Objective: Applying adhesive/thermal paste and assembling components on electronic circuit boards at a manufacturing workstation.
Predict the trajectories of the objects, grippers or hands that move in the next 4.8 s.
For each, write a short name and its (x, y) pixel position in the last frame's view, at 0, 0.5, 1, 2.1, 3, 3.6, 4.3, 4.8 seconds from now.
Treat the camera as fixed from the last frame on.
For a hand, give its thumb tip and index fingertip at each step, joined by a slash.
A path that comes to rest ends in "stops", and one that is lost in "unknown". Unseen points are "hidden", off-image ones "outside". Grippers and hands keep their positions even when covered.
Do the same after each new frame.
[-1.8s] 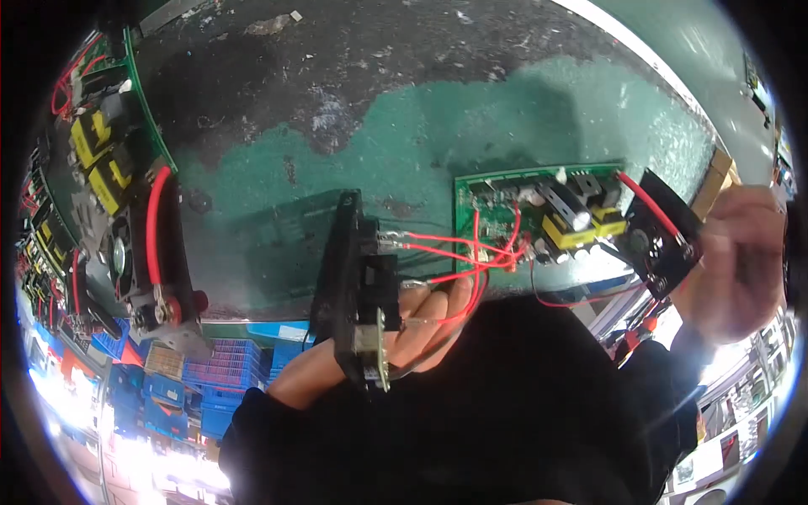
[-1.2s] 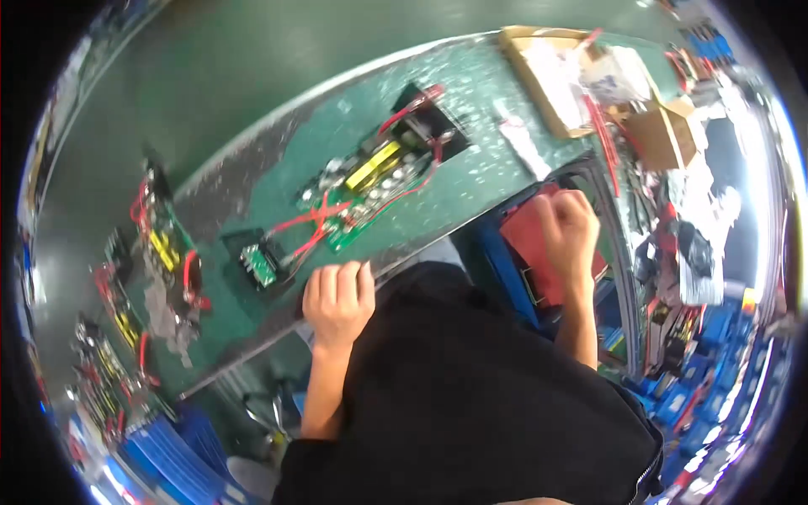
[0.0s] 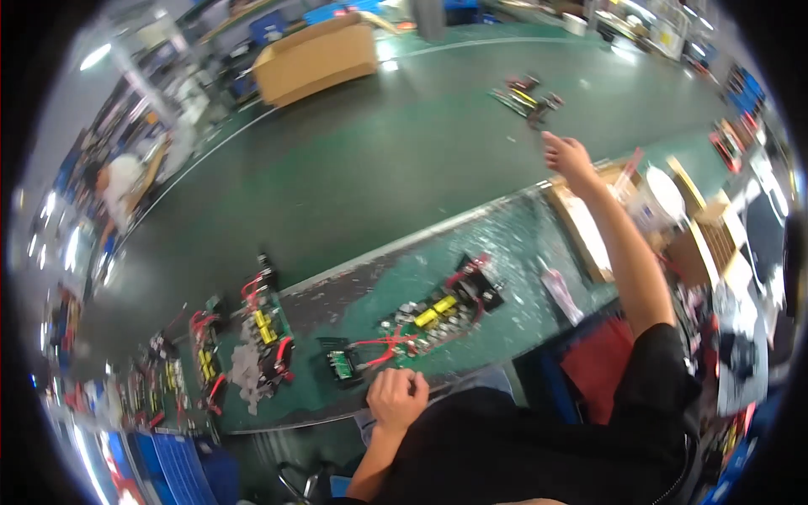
green circuit board with yellow transformers and black end panels: (525, 100) (502, 118) (473, 108) (304, 298) (335, 287) stops
long red-handled paste brush: (634, 269) (634, 269) (634, 269) (634, 269) (634, 269) (634, 262) (667, 242) (646, 244)
left hand: (417, 373)/(412, 381) (427, 373)/(419, 377) (340, 372)/(302, 358) (390, 381)/(378, 364) (453, 370)/(452, 375) (444, 358)/(434, 359) (466, 265)/(478, 235) (440, 245)/(416, 235)
right hand: (546, 131)/(545, 143) (549, 89)/(541, 93) (525, 92)/(513, 95) (293, 311)/(303, 311) (664, 323)/(608, 292) (641, 278)/(640, 271) (661, 239)/(662, 233) (642, 241)/(644, 236)

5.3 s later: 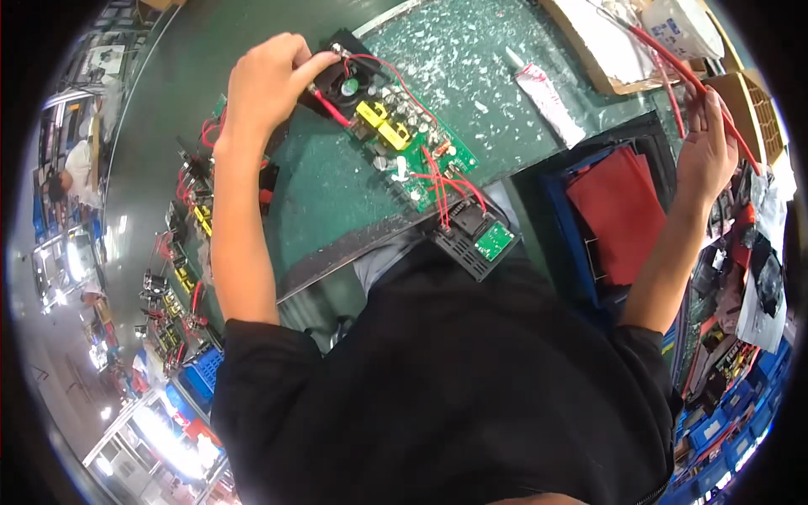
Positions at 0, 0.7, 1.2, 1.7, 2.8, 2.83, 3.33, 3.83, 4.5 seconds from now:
long red-handled paste brush: (688, 76) (544, 65) (497, 60) (501, 68) (507, 67) (508, 67) (518, 63) (540, 61) (538, 92)
left hand: (333, 53)/(296, 66) (320, 77)/(301, 85) (318, 78)/(300, 91) (320, 80)/(303, 93) (318, 81)/(301, 94) (318, 81)/(300, 93) (316, 81)/(301, 93) (317, 80)/(298, 96) (367, 113)/(353, 108)
right hand: (713, 96)/(705, 83) (581, 68)/(570, 60) (531, 57)/(531, 53) (539, 60)/(535, 57) (540, 56)/(536, 53) (540, 56)/(537, 52) (556, 55)/(547, 52) (579, 56)/(574, 56) (569, 95)/(560, 90)

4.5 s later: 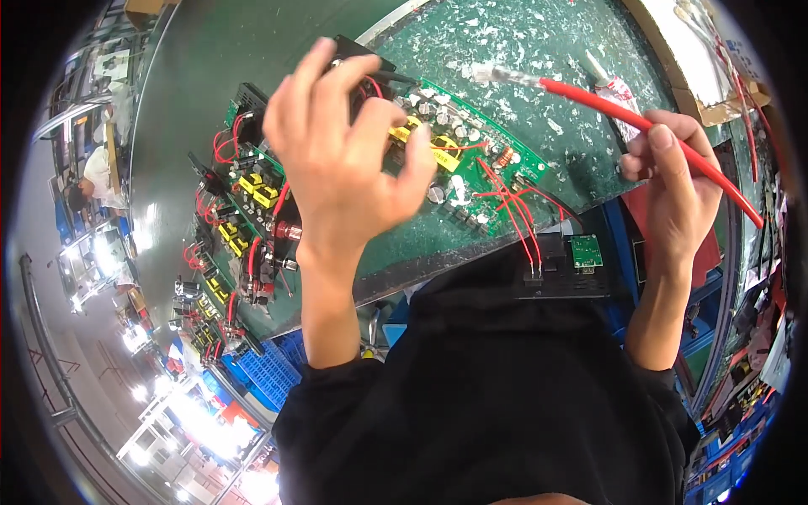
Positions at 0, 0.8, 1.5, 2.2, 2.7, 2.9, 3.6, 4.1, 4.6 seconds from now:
long red-handled paste brush: (631, 119) (622, 139) (627, 137) (624, 135) (631, 123) (623, 118) (635, 125) (630, 119) (627, 122)
left hand: (415, 125)/(396, 119) (386, 107)/(342, 70) stops
right hand: (662, 125)/(648, 111) (645, 146)/(633, 133) (646, 137)/(632, 126) (638, 126)/(622, 121) (649, 109)/(634, 119) (644, 95)/(631, 112) (661, 99)/(647, 128) (656, 90)/(650, 123) (647, 90)/(641, 119)

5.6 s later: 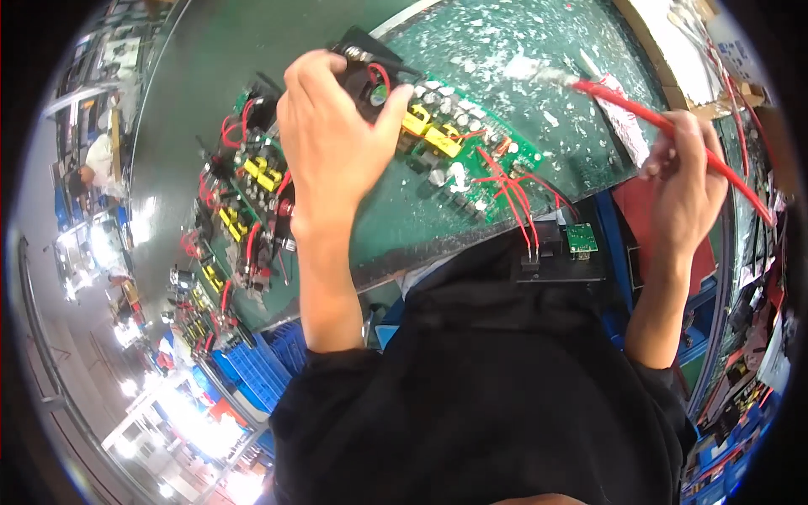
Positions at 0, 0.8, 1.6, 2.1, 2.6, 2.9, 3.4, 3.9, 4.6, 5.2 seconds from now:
green circuit board with yellow transformers and black end panels: (441, 139) (447, 125) (452, 115) (419, 181) (354, 185) (338, 184) (338, 185) (338, 185) (338, 185) (337, 173)
long red-handled paste brush: (656, 120) (648, 244) (640, 223) (622, 141) (575, 39) (494, 140) (422, 185) (430, 175) (439, 112) (439, 112)
left hand: (403, 87)/(339, 52) (374, 89)/(357, 94) (389, 77)/(398, 76) (338, 159)/(357, 161) (342, 218)/(354, 203) (382, 225)/(415, 206) (307, 206)/(278, 190) (311, 240)/(270, 235) (255, 290)/(255, 284) (302, 211)/(271, 221)
right hand: (689, 118)/(668, 113) (615, 245)/(635, 223) (599, 233)/(635, 183) (640, 143)/(662, 93) (523, 30)/(514, 8) (468, 143)/(465, 113) (397, 246)/(409, 177) (419, 228)/(426, 165) (433, 93)/(385, 61) (417, 231)/(345, 213)

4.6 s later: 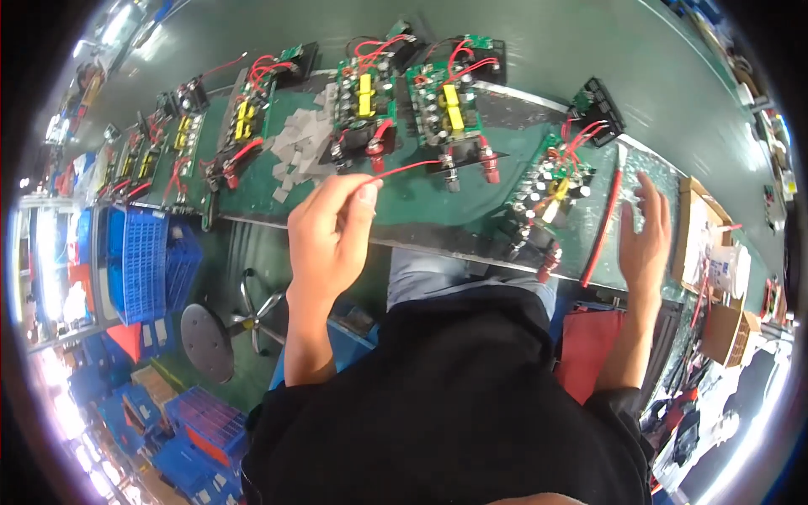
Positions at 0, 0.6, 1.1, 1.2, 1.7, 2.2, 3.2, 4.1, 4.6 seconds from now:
green circuit board with yellow transformers and black end panels: (553, 193) (558, 188) (549, 157) (549, 157) (549, 157) (549, 157) (562, 189) (409, 144) (398, 145)
green circuit board with yellow transformers and black end panels: (447, 107) (447, 107) (448, 109) (448, 108) (456, 108) (455, 111) (438, 49) (591, 25) (541, 181)
green circuit board with yellow transformers and black end panels: (365, 95) (365, 95) (365, 95) (365, 95) (365, 95) (374, 95) (309, 132) stops
left hand: (375, 189)/(376, 183) (478, 173)/(469, 154) (499, 184)/(491, 162) (483, 180)/(480, 167) (389, 175)/(393, 172) (408, 93)/(370, 61) (550, 274)/(569, 242) (436, 226)/(443, 190) (510, 207)/(508, 179)
right hand: (631, 207)/(636, 174) (558, 265)/(545, 216) (514, 186)/(475, 134) (492, 185)/(464, 149) (444, 222)/(453, 211) (480, 164)/(509, 121) (489, 33)/(496, 20) (649, 60)/(652, 27) (614, 217)/(611, 186)

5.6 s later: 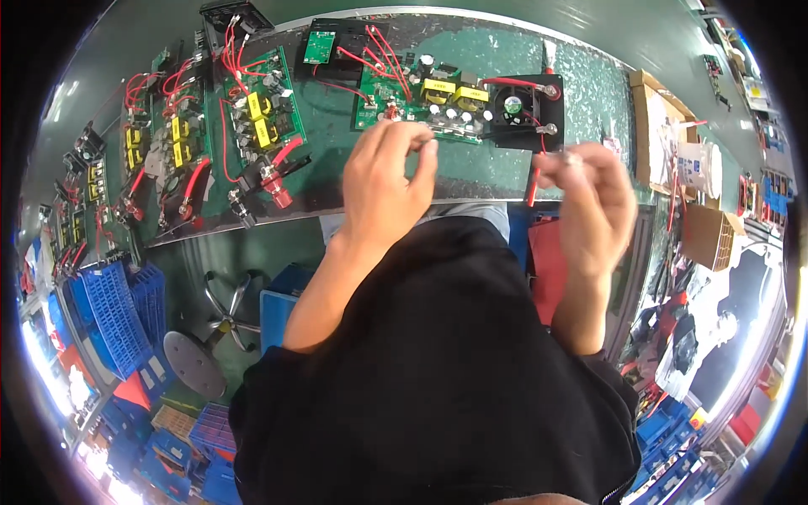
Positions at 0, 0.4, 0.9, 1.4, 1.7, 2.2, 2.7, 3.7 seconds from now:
left hand: (432, 147)/(425, 135) (489, 138)/(495, 119) (533, 125)/(530, 119) (526, 119)/(524, 113) (513, 113)/(515, 106) (522, 132)/(527, 116) (490, 104)/(500, 98) (481, 161)/(478, 145)
right hand: (572, 166)/(569, 133) (554, 156)/(559, 144) (582, 168)/(598, 154) (536, 191)/(557, 164) (548, 199)/(561, 175) (559, 197)/(560, 187) (521, 160)/(519, 142) (558, 165)/(548, 158)

